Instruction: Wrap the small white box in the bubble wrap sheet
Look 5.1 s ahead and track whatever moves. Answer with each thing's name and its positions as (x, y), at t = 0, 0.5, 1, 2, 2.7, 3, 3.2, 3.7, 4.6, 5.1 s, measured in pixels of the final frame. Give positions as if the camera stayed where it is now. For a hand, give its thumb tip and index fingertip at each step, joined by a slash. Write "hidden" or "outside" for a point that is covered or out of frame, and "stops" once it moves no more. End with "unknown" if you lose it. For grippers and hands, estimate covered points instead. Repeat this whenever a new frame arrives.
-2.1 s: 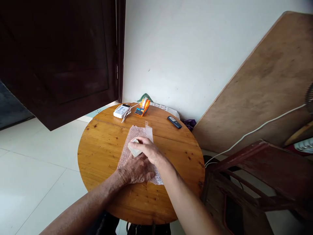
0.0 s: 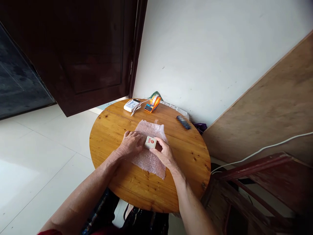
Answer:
pinkish bubble wrap sheet: (149, 149) (150, 150) (154, 140) (156, 141) (156, 141) (153, 138) (154, 137) (150, 137) (158, 141) (160, 142)
left hand: (141, 145)/(144, 138) (135, 167)/(139, 165) (143, 145)/(145, 147) (149, 140)/(149, 141) (150, 142)/(148, 142) (150, 142)/(150, 140) (149, 139)/(148, 137) (135, 139)/(129, 137) (149, 149)/(150, 151) (153, 147)/(152, 149)

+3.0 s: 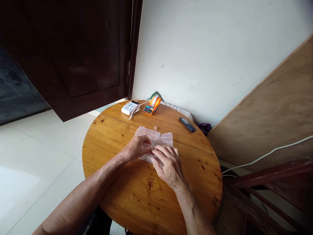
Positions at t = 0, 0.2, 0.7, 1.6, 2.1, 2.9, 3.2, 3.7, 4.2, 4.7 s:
pinkish bubble wrap sheet: (154, 144) (154, 144) (150, 143) (159, 148) (161, 149) (156, 143) (155, 143) (155, 145) (156, 146) (158, 148)
left hand: (150, 149)/(150, 147) (148, 146)/(147, 144) (133, 146)/(127, 143) (149, 159)/(150, 162) (153, 156)/(152, 157) (158, 157)/(158, 148) (154, 157)/(155, 142) (151, 154)/(155, 150) (150, 154)/(155, 143) (155, 159)/(159, 146)
right hand: (154, 157)/(151, 153) (152, 157)/(150, 151) (151, 155)/(146, 153) (164, 156)/(162, 140) (165, 152)/(173, 143) (155, 144)/(161, 137) (157, 147)/(161, 137) (164, 143)/(166, 135) (161, 149)/(162, 141) (164, 152)/(163, 140)

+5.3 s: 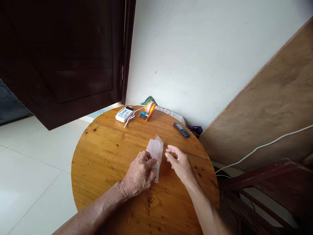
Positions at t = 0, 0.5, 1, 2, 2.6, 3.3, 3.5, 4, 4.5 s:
pinkish bubble wrap sheet: (155, 157) (154, 158) (155, 160) (149, 173) (152, 167) (152, 166) (152, 165) (151, 168) (151, 168)
right hand: (165, 153)/(165, 146) (154, 144)/(156, 144) (158, 155)/(161, 154) (154, 178)/(148, 178) (152, 160)/(153, 159) (152, 153)/(150, 154) (154, 153)/(150, 153) (153, 152)/(152, 154) (153, 156)/(151, 158)

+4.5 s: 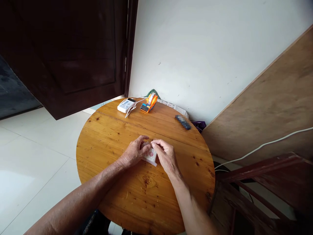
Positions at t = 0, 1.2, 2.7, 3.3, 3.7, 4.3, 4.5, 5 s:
left hand: (150, 146)/(150, 139) (147, 156)/(149, 147) (146, 155)/(148, 146) (149, 155)/(150, 145) (148, 155)/(149, 146) (149, 156)/(149, 145) (148, 156)/(149, 146) (148, 156)/(151, 142)
right hand: (153, 143)/(151, 145) (156, 146)/(150, 146) (156, 140)/(153, 142) (154, 142)/(149, 140) (152, 148)/(145, 142) (167, 158)/(162, 151) (164, 144)/(162, 147) (152, 136)/(154, 139)

